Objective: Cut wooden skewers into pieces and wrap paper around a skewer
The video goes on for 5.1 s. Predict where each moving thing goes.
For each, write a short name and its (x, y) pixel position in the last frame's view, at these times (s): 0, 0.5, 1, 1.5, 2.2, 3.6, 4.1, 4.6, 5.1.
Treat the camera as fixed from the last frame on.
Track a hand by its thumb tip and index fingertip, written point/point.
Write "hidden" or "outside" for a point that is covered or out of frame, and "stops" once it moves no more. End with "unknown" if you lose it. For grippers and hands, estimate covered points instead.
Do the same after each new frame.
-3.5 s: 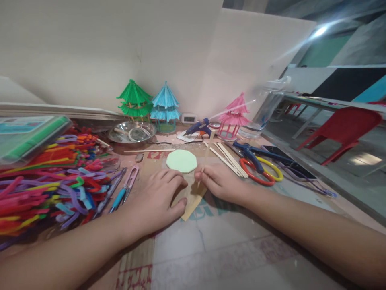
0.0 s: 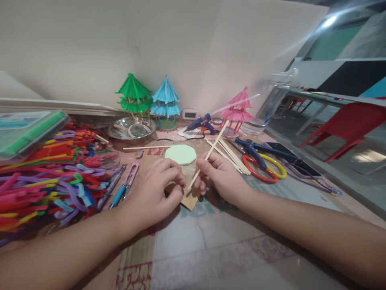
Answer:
wooden skewer: (208, 155) (208, 155) (209, 154) (209, 156) (205, 157) (207, 150) stops
left hand: (178, 185)/(182, 190) (184, 186)/(186, 191) (184, 186)/(184, 192) (181, 189)/(181, 198) (188, 185)/(190, 191) (187, 198)/(189, 184) stops
right hand: (195, 159)/(197, 166) (194, 160)/(197, 165) (191, 164)/(197, 166) (194, 160)/(197, 166) (198, 155)/(196, 169) (198, 171)/(199, 177) (198, 169)/(200, 175) stops

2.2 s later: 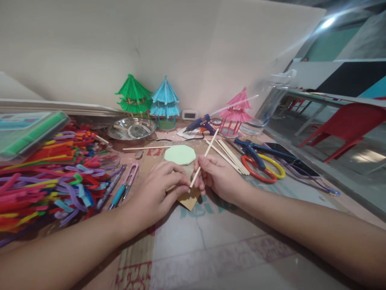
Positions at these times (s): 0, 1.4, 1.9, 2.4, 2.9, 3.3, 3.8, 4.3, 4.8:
wooden skewer: (204, 158) (206, 150) (208, 150) (208, 147) (206, 149) (205, 155) (202, 159) stops
left hand: (187, 185)/(190, 192) (187, 198)/(188, 185) (187, 198)/(187, 184) (186, 198)/(187, 185) (186, 198)/(187, 185) (187, 194)/(188, 185) (189, 186)/(191, 189) (187, 185)/(191, 189) (186, 184)/(190, 188)
right hand: (197, 156)/(195, 170) (197, 171)/(198, 177) (198, 169)/(200, 176) (198, 170)/(201, 176) (200, 170)/(202, 176) (199, 159)/(199, 165) (195, 166)/(195, 172) stops

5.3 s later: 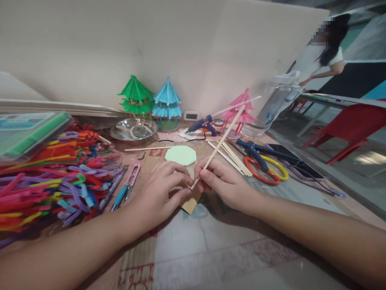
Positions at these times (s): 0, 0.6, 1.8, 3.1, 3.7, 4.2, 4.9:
wooden skewer: (218, 147) (212, 149) (209, 145) (205, 158) stops
left hand: (191, 188)/(193, 189) (191, 191)/(194, 191) (192, 198)/(192, 187) (192, 188)/(195, 190) stops
right hand: (197, 170)/(198, 179) (196, 169)/(196, 178) (201, 166)/(203, 171) (196, 162)/(198, 171) stops

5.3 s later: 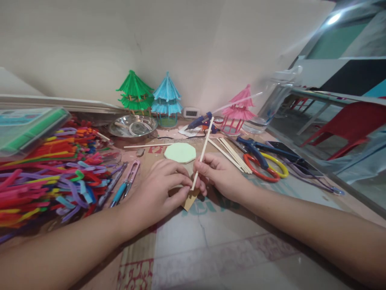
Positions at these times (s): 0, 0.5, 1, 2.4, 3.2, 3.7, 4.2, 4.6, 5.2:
wooden skewer: (148, 146) (148, 146) (148, 146) (148, 146) (189, 132) (202, 150) (197, 149) (194, 149) (198, 159)
left hand: (190, 187)/(194, 191) (191, 186)/(195, 192) (194, 191)/(193, 193) (183, 193)/(188, 189) (185, 182)/(189, 187) (191, 184)/(194, 189) (187, 187)/(189, 194) (186, 188)/(190, 193) (193, 189)/(201, 192)
right hand: (193, 163)/(196, 170) (195, 162)/(196, 170) (196, 163)/(194, 172) (192, 146)/(190, 151) (179, 147)/(186, 152) (194, 162)/(194, 169) (182, 174)/(189, 175) (182, 183)/(185, 180) (193, 163)/(194, 176)

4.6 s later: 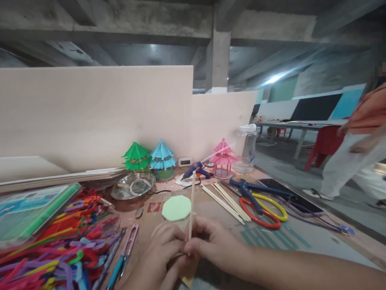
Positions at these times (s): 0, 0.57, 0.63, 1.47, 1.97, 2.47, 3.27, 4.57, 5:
wooden skewer: (192, 208) (194, 222) (193, 223) (195, 218) (197, 208) (196, 211) (208, 222) (201, 206) (208, 198)
left hand: (189, 255)/(193, 262) (195, 256)/(203, 259) (195, 256)/(203, 260) (187, 248)/(182, 270) (191, 249)/(191, 255) (188, 252)/(192, 257) (189, 261)/(191, 250) (188, 261)/(191, 251) (188, 258)/(189, 245)
right hand: (184, 250)/(187, 246) (189, 228)/(194, 239) (190, 229)/(195, 240) (201, 202)/(198, 191) (190, 218)/(194, 234) (188, 231)/(190, 239) (197, 239)/(202, 245) (198, 238)/(199, 244) (195, 217)/(202, 221)

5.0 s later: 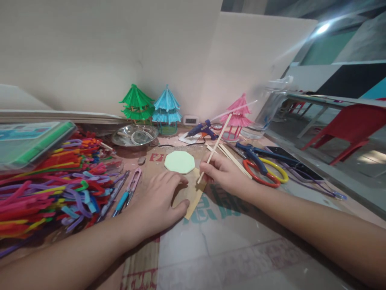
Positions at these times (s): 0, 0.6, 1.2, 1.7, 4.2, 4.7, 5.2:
wooden skewer: (215, 148) (203, 166) (207, 156) (217, 152) hidden hidden hidden
left hand: (185, 198)/(187, 188) (190, 191)/(195, 194) (183, 184)/(187, 195) (183, 185)/(185, 188) (178, 197)/(185, 195) unknown
right hand: (197, 165)/(203, 170) (194, 168)/(196, 173) (201, 156)/(201, 168) (215, 154)/(228, 165) (138, 134)/(143, 131) (195, 187)/(214, 199) (194, 166)/(191, 168)

